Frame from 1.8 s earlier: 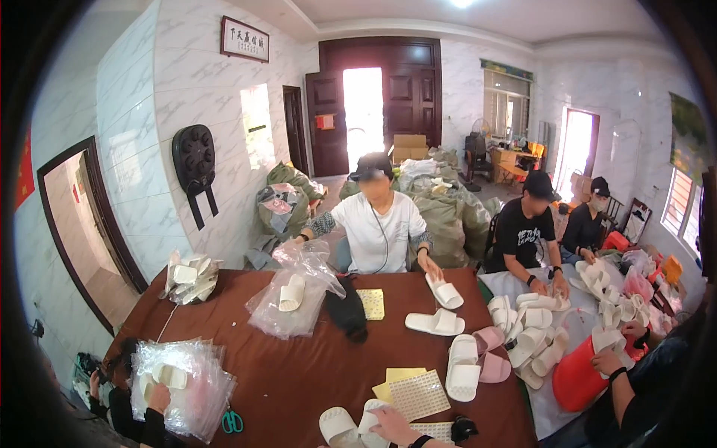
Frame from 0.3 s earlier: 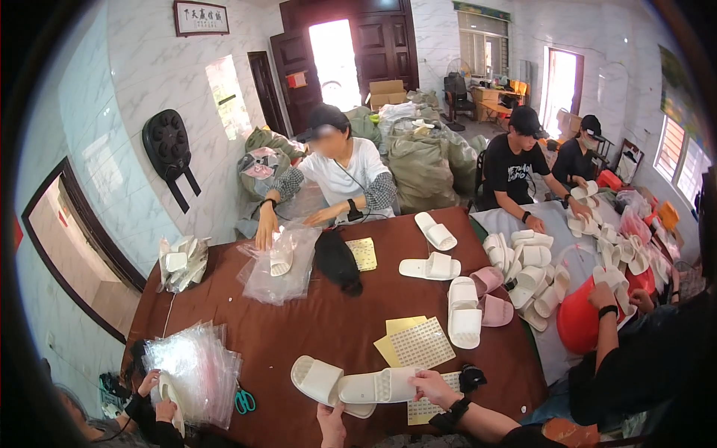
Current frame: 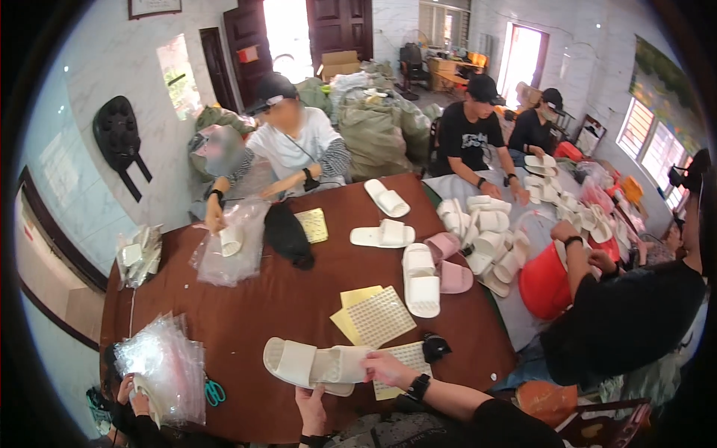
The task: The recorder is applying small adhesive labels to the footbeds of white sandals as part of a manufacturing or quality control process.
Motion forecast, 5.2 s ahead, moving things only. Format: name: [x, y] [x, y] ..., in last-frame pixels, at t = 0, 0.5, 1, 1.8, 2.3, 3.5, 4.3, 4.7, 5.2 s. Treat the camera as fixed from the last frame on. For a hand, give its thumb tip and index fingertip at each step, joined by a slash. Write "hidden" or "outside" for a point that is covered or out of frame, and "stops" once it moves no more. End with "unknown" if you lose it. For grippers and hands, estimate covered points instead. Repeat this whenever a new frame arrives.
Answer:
white slide sandal: [298, 365] [306, 356] [311, 361] [319, 379] [322, 385] [447, 267] hidden hidden hidden
white slide sandal: [342, 364] [341, 360] [346, 358] [349, 367] [352, 374] [452, 277] hidden hidden hidden
white slide sandal: hidden hidden hidden [213, 356] [213, 356] [266, 359] [328, 373] [355, 387] [343, 366]
white slide sandal: hidden hidden hidden [211, 362] [211, 362] [253, 354] [322, 353] [365, 369] [380, 348]
left hand: [323, 385]/[312, 374] [336, 379]/[329, 370] [290, 381]/[273, 360] [305, 383]/[290, 367] [297, 387]/[294, 375] [269, 367]/[256, 358] [322, 390]/[319, 382] [340, 397]/[342, 392] [309, 383]/[298, 371]
right hand: [362, 361]/[358, 361] [365, 358]/[361, 357] [370, 356]/[366, 355] [370, 362]/[366, 362] [378, 358]/[367, 352] [464, 288]/[466, 283] [392, 323]/[392, 313] [371, 348]/[368, 343] [403, 328]/[396, 327]

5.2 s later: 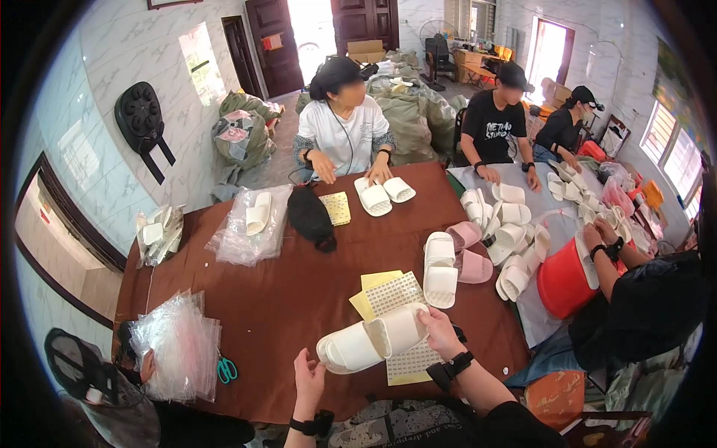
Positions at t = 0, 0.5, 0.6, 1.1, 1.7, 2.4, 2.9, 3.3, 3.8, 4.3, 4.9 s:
white slide sandal: [356, 347] [342, 342] [334, 343] [325, 363] [326, 360] stops
white slide sandal: [394, 332] [389, 333] [391, 331] [406, 329] [365, 329] stops
left hand: [322, 363]/[311, 350] [313, 358]/[316, 350] [301, 358]/[305, 350] [281, 358]/[287, 353] [313, 361]/[308, 348] [368, 386]/[376, 371] [362, 367]/[368, 357] stops
right hand: [419, 312]/[412, 310] [416, 317]/[409, 315] [422, 314]/[416, 312] [437, 307]/[431, 305] [386, 314]/[382, 310] [394, 378]/[389, 375] stops

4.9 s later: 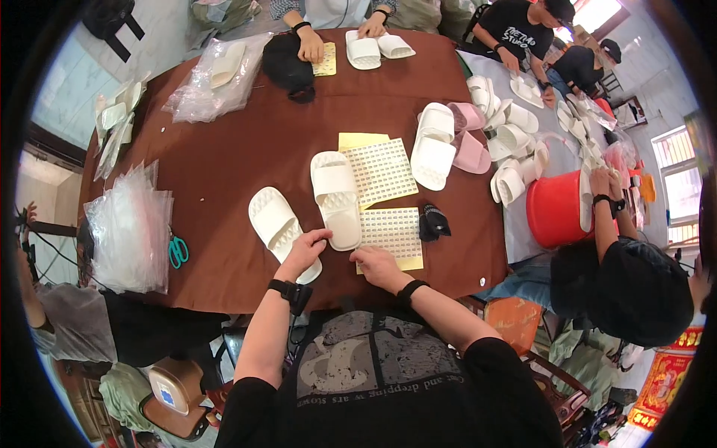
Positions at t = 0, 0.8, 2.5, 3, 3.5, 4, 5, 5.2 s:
white slide sandal: [336, 200] [336, 200] [336, 200] [336, 200] [336, 200] [336, 200] [341, 202] [347, 217]
left hand: [324, 243]/[330, 234] [324, 243]/[330, 235] [335, 247]/[348, 230] [335, 247]/[347, 230] [334, 248]/[347, 231] [335, 251]/[346, 235] [274, 245]/[270, 250] [270, 242]/[265, 247]
right hand: [361, 262]/[355, 259] [365, 261]/[361, 257] [353, 215]/[349, 216] [358, 219]/[352, 220] [362, 220]/[353, 219] [362, 224]/[354, 223] [355, 193]/[360, 192] [362, 205]/[367, 202]

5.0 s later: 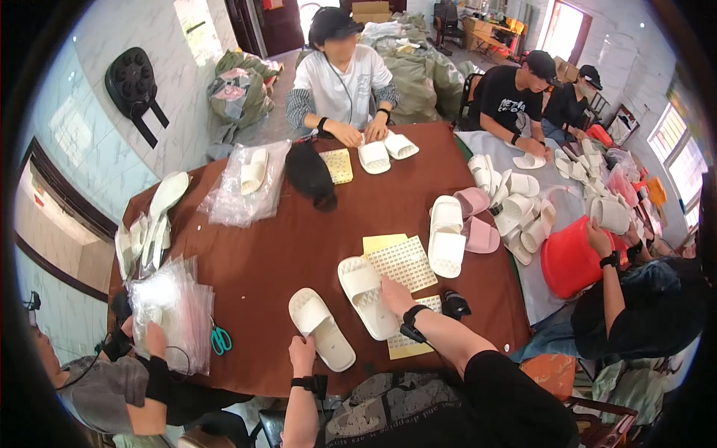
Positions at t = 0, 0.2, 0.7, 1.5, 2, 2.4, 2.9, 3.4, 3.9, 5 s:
white slide sandal: [322, 329] [320, 329] [318, 328] [334, 334] [335, 333] [334, 333] [328, 327] [332, 324] [329, 327] [489, 233]
white slide sandal: [369, 297] [376, 309] [437, 284] [395, 317] [395, 317] [391, 304] [388, 306] [372, 325] [366, 323] [495, 252]
left hand: [311, 337]/[307, 342] [307, 334]/[302, 339] [304, 332]/[302, 337] [327, 349]/[326, 352] [327, 343]/[308, 332] [328, 336]/[312, 312] [343, 325]/[331, 312] [339, 327]/[337, 319] [338, 331]/[329, 327] [342, 336]/[334, 323]
right hand: [381, 288]/[385, 286] [387, 298]/[392, 294] [454, 282]/[457, 280] [409, 304]/[409, 292] [393, 302]/[393, 290] [396, 294]/[404, 287] [412, 288]/[414, 292] [390, 324]/[380, 321] [370, 325]/[373, 328] [507, 270]/[506, 272]

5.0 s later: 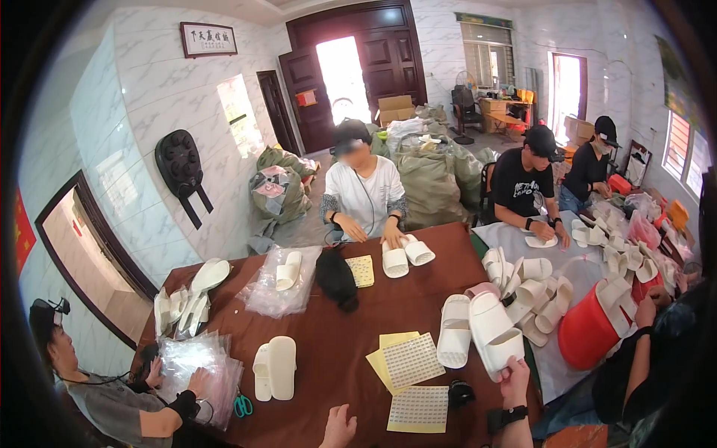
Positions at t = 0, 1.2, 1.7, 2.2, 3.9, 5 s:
white slide sandal: [493, 325] [490, 342] stops
white slide sandal: [282, 367] [282, 367] [282, 367] [282, 367] [274, 369] [310, 396]
left hand: [353, 416]/[347, 404] [324, 425]/[310, 413] [331, 433]/[302, 417] [329, 432]/[302, 415] [299, 403]/[278, 394] [350, 430]/[345, 424]
right hand: [512, 356]/[511, 359] [505, 369]/[502, 366] unknown

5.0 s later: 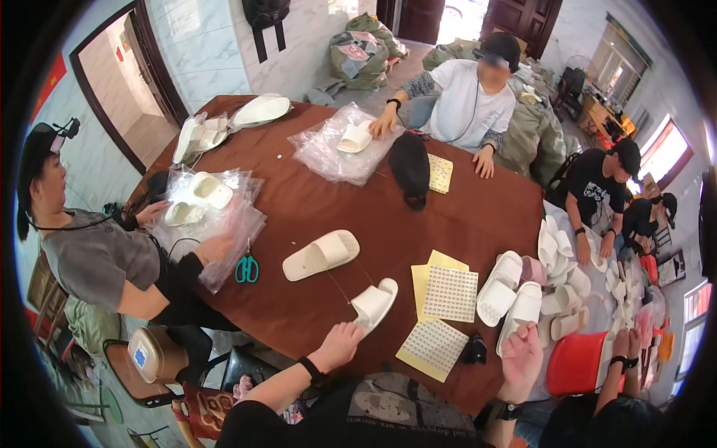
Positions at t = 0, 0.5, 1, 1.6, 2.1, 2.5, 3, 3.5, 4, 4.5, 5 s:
white slide sandal: [371, 308] [392, 327] stops
white slide sandal: [320, 254] [339, 268] [351, 289] [355, 306] [361, 310] stops
left hand: [356, 342]/[356, 333] [325, 286]/[314, 259] [338, 320]/[323, 292] [340, 331]/[329, 316] [351, 337]/[351, 333] stops
right hand: [537, 330]/[532, 325] [512, 339]/[509, 336] [492, 336]/[489, 332] [405, 347]/[398, 344] [390, 346]/[384, 335] [391, 347]/[385, 333] [393, 348]/[386, 336] [395, 347]/[386, 337] [385, 341]/[382, 337] stops

